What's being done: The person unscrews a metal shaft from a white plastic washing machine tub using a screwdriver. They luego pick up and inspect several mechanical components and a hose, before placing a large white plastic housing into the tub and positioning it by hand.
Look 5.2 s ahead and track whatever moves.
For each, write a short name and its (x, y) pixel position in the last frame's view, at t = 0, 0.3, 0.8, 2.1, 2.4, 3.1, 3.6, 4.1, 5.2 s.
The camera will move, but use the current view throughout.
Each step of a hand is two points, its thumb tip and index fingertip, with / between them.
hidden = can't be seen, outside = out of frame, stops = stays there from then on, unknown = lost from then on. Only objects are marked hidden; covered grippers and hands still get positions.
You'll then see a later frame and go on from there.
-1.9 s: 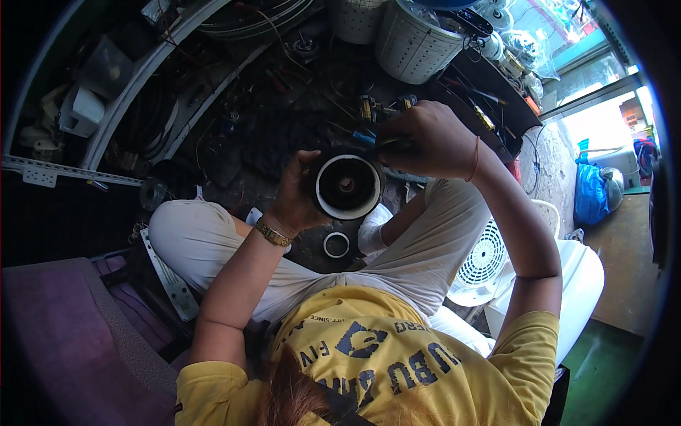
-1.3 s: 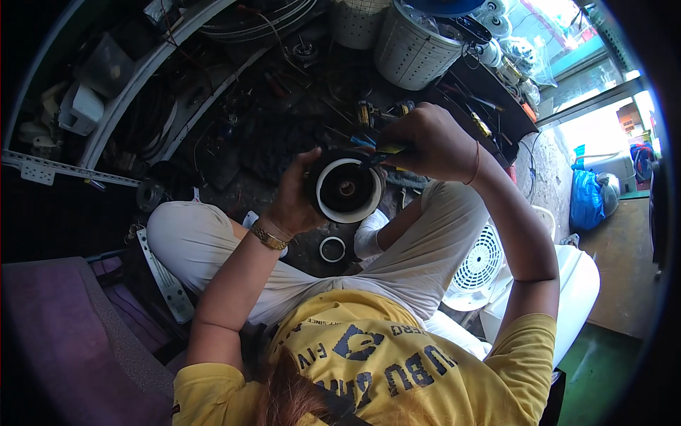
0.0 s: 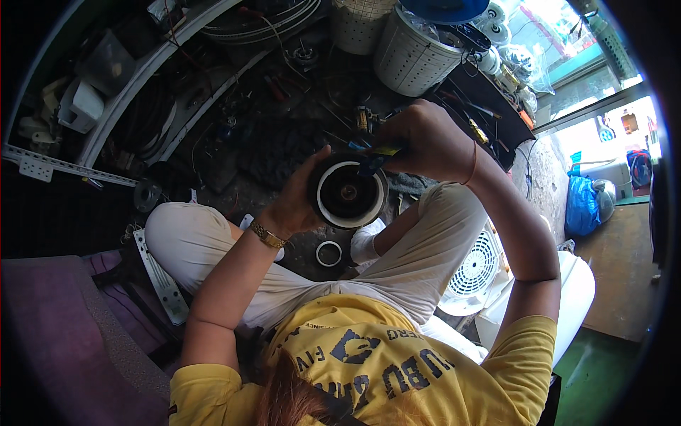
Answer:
round black rubber seal with white ring: (349, 193) (351, 196) (326, 179) (341, 172) (341, 166) (340, 151) (330, 146) (320, 147) (316, 140)
blue and yellow sealant pouch: (383, 154) (375, 148) (426, 191) (408, 216) (398, 222) (383, 227) (345, 237) (394, 212) (338, 226)
left hand: (321, 146)/(366, 164) (332, 150)/(370, 165) (307, 137)/(362, 154) (318, 141)/(362, 151) (309, 138)/(355, 140) (301, 134)/(338, 121) (293, 141)/(316, 116) (285, 135)/(319, 116) (279, 145)/(289, 111)
right hand: (381, 162)/(375, 147) (376, 157)/(368, 137) (414, 212)/(380, 129) (405, 238)/(388, 183) (391, 243)/(377, 178) (377, 241)/(365, 174) (338, 248)/(338, 175) (375, 220)/(372, 159) (329, 233)/(338, 167)

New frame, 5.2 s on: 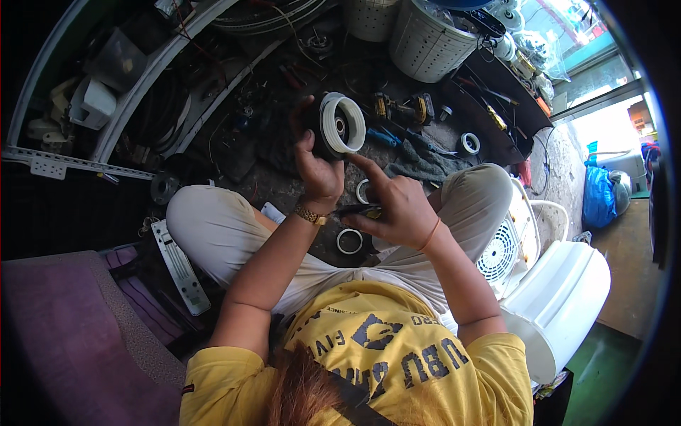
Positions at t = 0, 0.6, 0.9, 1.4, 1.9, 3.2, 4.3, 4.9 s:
round black rubber seal with white ring: (338, 126) (336, 127) (335, 128) (339, 127) (335, 129) (349, 138) (349, 165) (357, 159)
blue and yellow sealant pouch: (362, 212) (401, 207) (399, 207) (365, 210) (373, 202) (372, 211) (437, 164) (423, 139)
right hand: (353, 219)/(361, 152) (407, 170)/(372, 153) (402, 168)/(365, 156) (350, 211)/(362, 153) (359, 206)/(372, 148) (353, 217)/(356, 162) (434, 137)/(429, 121) (405, 138)/(399, 124)

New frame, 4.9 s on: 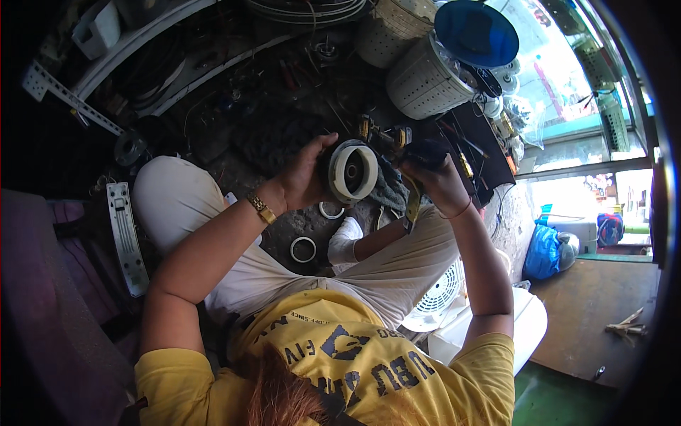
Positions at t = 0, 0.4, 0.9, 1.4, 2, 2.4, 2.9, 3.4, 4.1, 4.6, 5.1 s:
round black rubber seal with white ring: (351, 171) (360, 183) (361, 188) (361, 184) (358, 179) (357, 175) (331, 146) (264, 78) (219, 76) (253, 100) (297, 110)
blue and yellow sealant pouch: (419, 170) (417, 148) (387, 150) (391, 147) (399, 148) (399, 142) (470, 93) outside outside hidden hidden
left hand: (333, 135)/(363, 154) (345, 142)/(379, 158) (349, 141)/(379, 169) (344, 142)/(375, 160) (338, 136)/(374, 151) (337, 131)/(374, 143) (299, 116)/(333, 119) (225, 63)/(263, 57) (175, 88)/(207, 64) (201, 78)/(260, 72) (258, 80)/(290, 82)
right hand: (404, 165)/(401, 151) (402, 150)/(395, 136) (387, 150)/(375, 142) (393, 152)/(380, 142) (395, 154)/(389, 143) (391, 151)/(385, 142) (464, 79)/(457, 57) outside unknown

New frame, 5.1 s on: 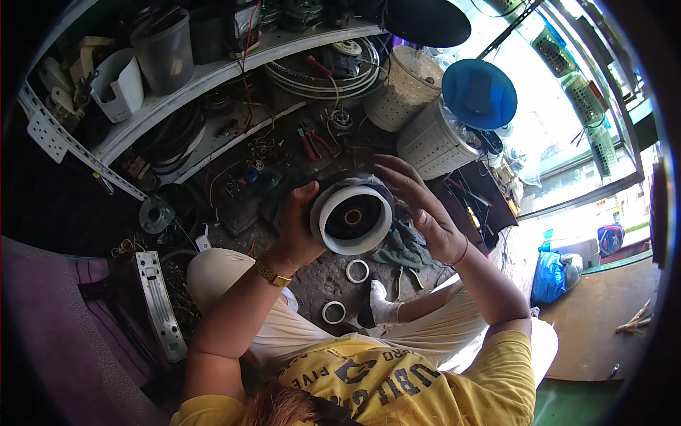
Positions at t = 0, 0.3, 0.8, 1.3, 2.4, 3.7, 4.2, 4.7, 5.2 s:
round black rubber seal with white ring: (352, 216) (361, 217) (362, 217) (364, 226) (368, 238) (372, 232) (370, 226) (369, 225) (367, 222)
left hand: (315, 187)/(343, 188) (319, 184)/(357, 182) (317, 176)/(363, 176) (333, 181)/(374, 182) (353, 190)/(384, 200) (351, 182)/(386, 196) (345, 184)/(378, 190) (344, 175)/(385, 187) (339, 173)/(379, 184)
right hand: (426, 216)/(379, 166) (434, 219)/(387, 172) (422, 235)/(389, 173) (419, 239)/(378, 183) (428, 222)/(384, 203) (426, 183)/(387, 190) (421, 185)/(382, 186) (421, 210)/(378, 179) (421, 207)/(375, 181)

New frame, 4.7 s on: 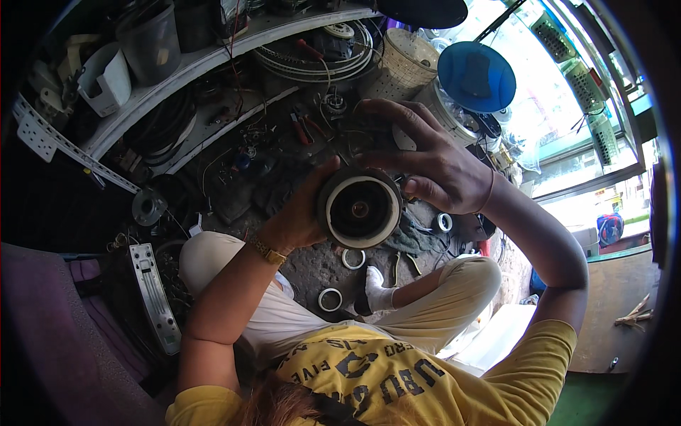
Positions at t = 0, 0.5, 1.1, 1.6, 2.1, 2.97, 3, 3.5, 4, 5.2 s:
round black rubber seal with white ring: (360, 209) (358, 206) (356, 210) (359, 216) (361, 214) (354, 219) (354, 220) (352, 210) (356, 196) (404, 234)
left hand: (332, 157)/(376, 169) (328, 155)/(370, 165) (333, 156)/(373, 169) (340, 161)/(373, 173) (336, 159)/(373, 173) (334, 164)/(369, 180) (334, 164)/(368, 181) (325, 161)/(365, 178) (324, 157)/(370, 172) (373, 226)/(412, 197)
right hand: (413, 191)/(368, 159) (413, 189)/(364, 161) (398, 179)/(364, 163) (419, 188)/(386, 163) (412, 186)/(377, 174) (398, 188)/(363, 182) (402, 191)/(367, 183) (421, 216)/(401, 202) (420, 228)/(406, 210) (450, 295)/(452, 267)

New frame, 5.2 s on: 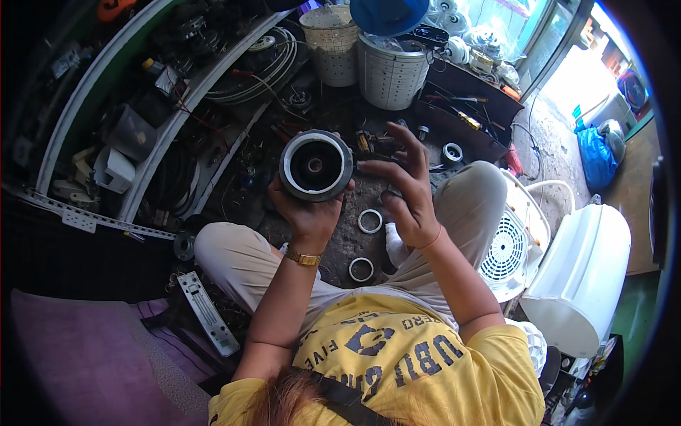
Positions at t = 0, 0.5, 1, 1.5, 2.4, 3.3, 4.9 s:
round black rubber seal with white ring: (316, 166) (343, 163) (377, 157) (379, 153) (397, 152) (355, 108) (169, 208)
large white plastic tub: (578, 277) (578, 277) (578, 277) (578, 277) (578, 277) (578, 277) (448, 112)
left hand: (274, 171)/(307, 133) (302, 170)/(330, 137) (347, 163)/(383, 140) (341, 157)/(367, 133) (360, 145)/(384, 121) (326, 109)/(357, 90) (146, 226)/(157, 188)
right hand: (384, 204)/(365, 172) (393, 224)/(380, 191) (415, 204)/(399, 170) (415, 203)/(411, 174) (446, 176)/(435, 164) (589, 255)/(596, 288) unknown

